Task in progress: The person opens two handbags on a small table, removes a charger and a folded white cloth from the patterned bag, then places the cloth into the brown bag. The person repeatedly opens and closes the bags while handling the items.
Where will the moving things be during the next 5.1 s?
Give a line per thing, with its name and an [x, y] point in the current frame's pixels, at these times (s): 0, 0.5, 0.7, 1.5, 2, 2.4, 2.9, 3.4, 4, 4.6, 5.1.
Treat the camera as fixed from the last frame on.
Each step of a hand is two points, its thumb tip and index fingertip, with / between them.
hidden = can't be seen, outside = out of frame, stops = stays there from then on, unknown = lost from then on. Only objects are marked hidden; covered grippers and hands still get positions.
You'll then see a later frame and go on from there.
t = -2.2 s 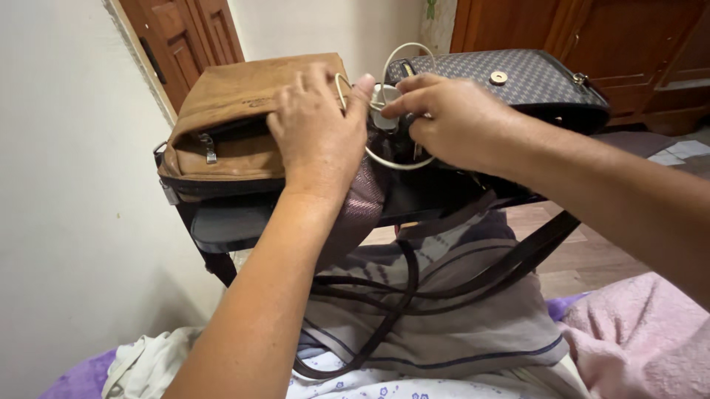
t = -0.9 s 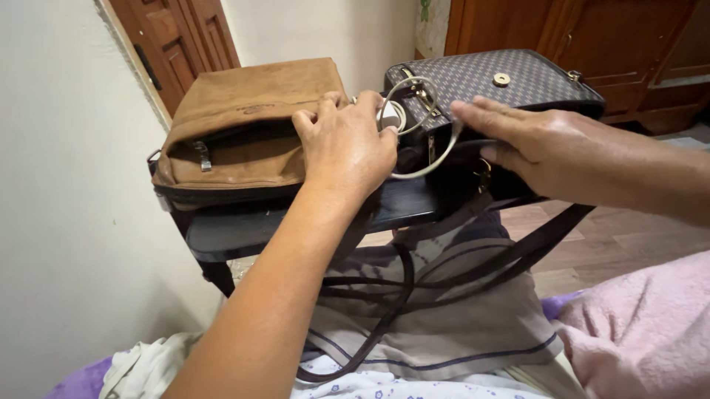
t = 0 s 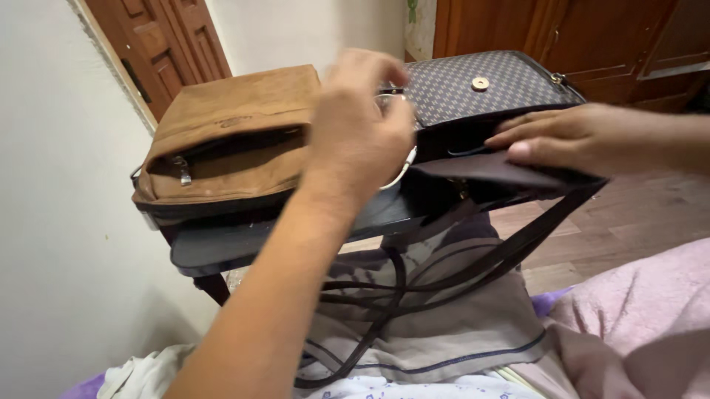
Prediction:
white charger with cable: [388, 105] [347, 126] stops
dark patterned handbag: [488, 120] [488, 122] [484, 117] [482, 118] [481, 116] [479, 118] [482, 117] [479, 113] [435, 138] stops
pink cosmetic tube: hidden hidden [477, 99] hidden hidden hidden [466, 133] [463, 144] [344, 122] [274, 158] [246, 168]
left hand: [395, 106]/[399, 89] [443, 112]/[431, 101] [439, 81]/[429, 79] [440, 85]/[431, 82] [439, 88]/[432, 84] [438, 94]/[431, 89] [443, 95]/[434, 93] [436, 101]/[432, 89] [256, 139]/[259, 116] [237, 154]/[249, 151] [253, 175]/[261, 152]
right hand: [507, 155]/[491, 143] [505, 174]/[498, 109] [504, 174]/[488, 134] [476, 130]/[490, 127] [471, 140]/[498, 136] [478, 144]/[485, 130] [494, 143]/[486, 137] [509, 149]/[488, 151] [357, 123]/[343, 120] [273, 147]/[261, 149] [241, 138]/[240, 159]

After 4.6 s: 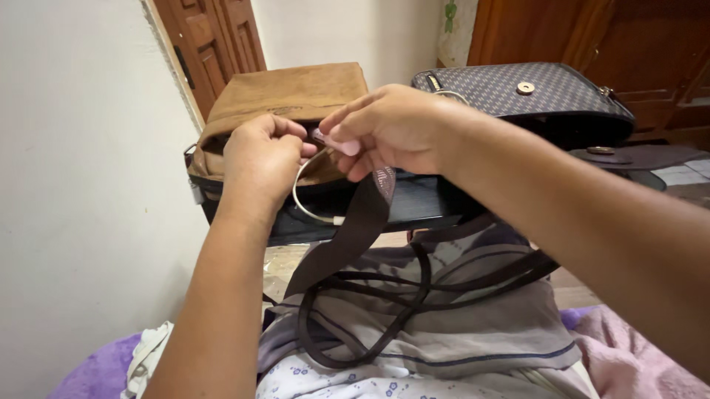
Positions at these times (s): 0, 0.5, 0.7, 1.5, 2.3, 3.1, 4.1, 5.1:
dark patterned handbag: [524, 120] [524, 120] [524, 120] [524, 120] [524, 120] [524, 120] [567, 117] [541, 120]
brown leather bag: [283, 122] [278, 125] [280, 123] [288, 120] [290, 121] [294, 120] stops
pink cosmetic tube: [337, 142] [309, 149] [305, 142] hidden hidden hidden [332, 122] [332, 122]
left hand: [298, 136]/[309, 135] [315, 156]/[322, 136] [315, 150]/[316, 130] [310, 126]/[310, 127] [323, 127]/[313, 138] [332, 82]/[342, 119] [504, 83]/[489, 84] [496, 63]/[487, 68]
right hand: [338, 131]/[323, 133] [309, 120]/[301, 141] [330, 105]/[321, 128] [374, 116]/[356, 116] [378, 120]/[354, 118] [445, 70]/[433, 85] [571, 93]/[545, 96] [502, 107]/[511, 125]

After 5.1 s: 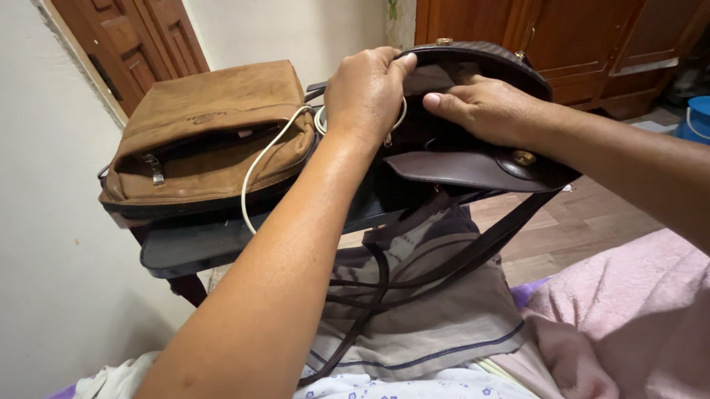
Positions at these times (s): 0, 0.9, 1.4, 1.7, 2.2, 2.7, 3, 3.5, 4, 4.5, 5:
dark patterned handbag: [457, 113] [468, 112] [466, 115] [465, 116] [464, 106] [437, 103] stops
folded white tissue cloth: [430, 80] [460, 77] [456, 81] [444, 94] [437, 140] [407, 149] [402, 136] [361, 156] [345, 149] [356, 140] [335, 139]
left hand: [412, 54]/[407, 60] [415, 64]/[408, 63] [417, 67]/[409, 66] [417, 67]/[412, 72] [406, 95]/[401, 84] [383, 147]/[404, 127] [406, 161]/[400, 130] [361, 144]/[385, 131] [310, 99]/[360, 117] [308, 90]/[357, 117] [308, 81]/[336, 130]
right hand: [429, 99]/[444, 115] [423, 121]/[427, 111] [426, 121]/[430, 114] [452, 117]/[454, 113] [458, 170]/[438, 147] [471, 167]/[448, 158] [444, 182]/[420, 167] [432, 137]/[403, 118] [434, 133]/[409, 120] [427, 70]/[402, 104] [408, 126]/[390, 92]

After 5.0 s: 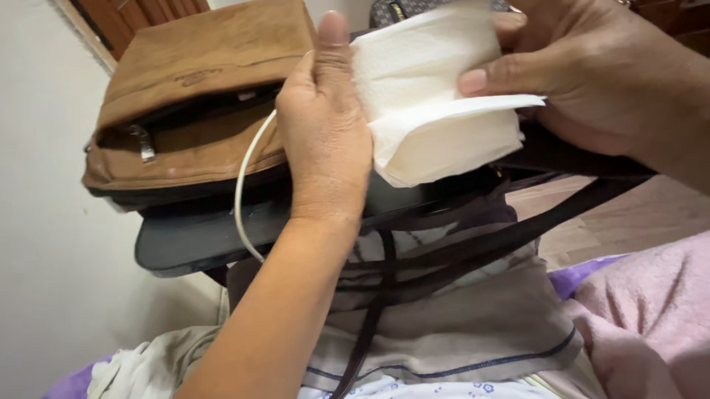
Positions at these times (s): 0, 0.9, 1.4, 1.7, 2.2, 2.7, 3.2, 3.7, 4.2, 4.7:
folded white tissue cloth: [438, 100] [480, 115] [419, 106] [442, 132] [368, 89] [395, 141] [383, 144] [356, 149] [383, 127] [365, 145]
left hand: [334, 17]/[366, 91] [493, 186]/[431, 96] [332, 94]/[393, 95] [448, 193]/[444, 117] [334, 113]/[418, 91] [297, 86]/[384, 77] [287, 86]/[351, 80] [316, 74]/[367, 95] [304, 82]/[364, 88] [209, 75]/[292, 62]
right hand: [468, 83]/[444, 34] [486, 43]/[455, 77] [482, 64]/[445, 85] [469, 86]/[427, 92] [464, 91]/[442, 73] [458, 110]/[429, 104] [438, 139]/[400, 96] [385, 119]/[385, 100] [398, 105]/[385, 94] [446, 70]/outside

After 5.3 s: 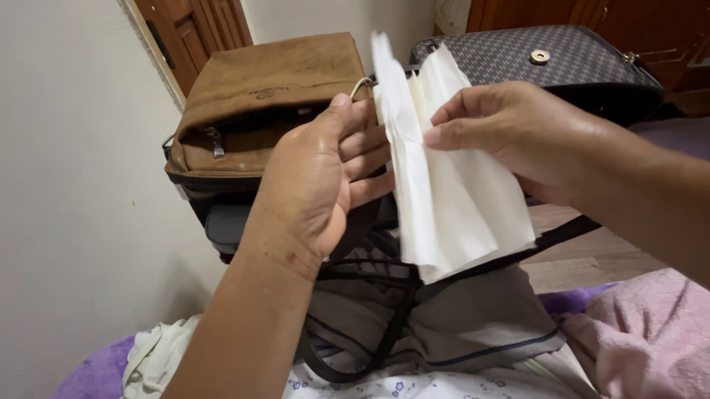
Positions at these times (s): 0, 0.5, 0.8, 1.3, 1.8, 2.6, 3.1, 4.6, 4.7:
folded white tissue cloth: [449, 172] [416, 163] [393, 140] [398, 153] [395, 155] [401, 152] [402, 150] [441, 156] [443, 149]
left hand: [344, 92]/[385, 104] [344, 102]/[374, 110] [275, 77]/[322, 74] [297, 97]/[341, 98] [294, 99]/[333, 99] [307, 94]/[358, 93] [299, 94]/[346, 90] [334, 70]/[416, 93] [344, 73]/[418, 97]
right hand: [429, 136]/[428, 134] [436, 131]/[438, 124] [448, 119]/[452, 110] [441, 124]/[441, 121] [446, 123]/[445, 128] [448, 121]/[449, 123] [448, 123]/[449, 126] [451, 85]/[426, 119] [456, 70]/[430, 114]

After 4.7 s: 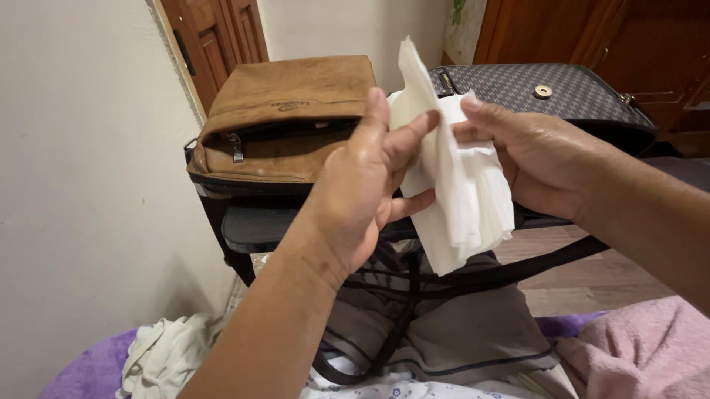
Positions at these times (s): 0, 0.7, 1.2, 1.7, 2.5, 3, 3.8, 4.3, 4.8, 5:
folded white tissue cloth: [455, 172] [460, 172] [459, 173] [440, 174] [447, 166] [467, 172] [455, 194] [444, 171] [463, 202] [438, 164]
left hand: [372, 98]/[434, 123] [393, 115]/[415, 129] [406, 126]/[407, 168] [397, 152]/[406, 159] [405, 164]/[411, 161] [385, 166]/[403, 148] [394, 140]/[400, 146] [408, 165]/[389, 125] [398, 150]/[425, 176] [364, 141]/[392, 149]
right hand: [471, 101]/[443, 138] [467, 131]/[449, 145] [473, 125]/[447, 136] [448, 159]/[434, 158] [467, 154]/[447, 155] [478, 125]/[453, 137] [456, 151]/[439, 138] [463, 132]/[444, 139] [456, 157]/[435, 153] [477, 116]/[439, 127]

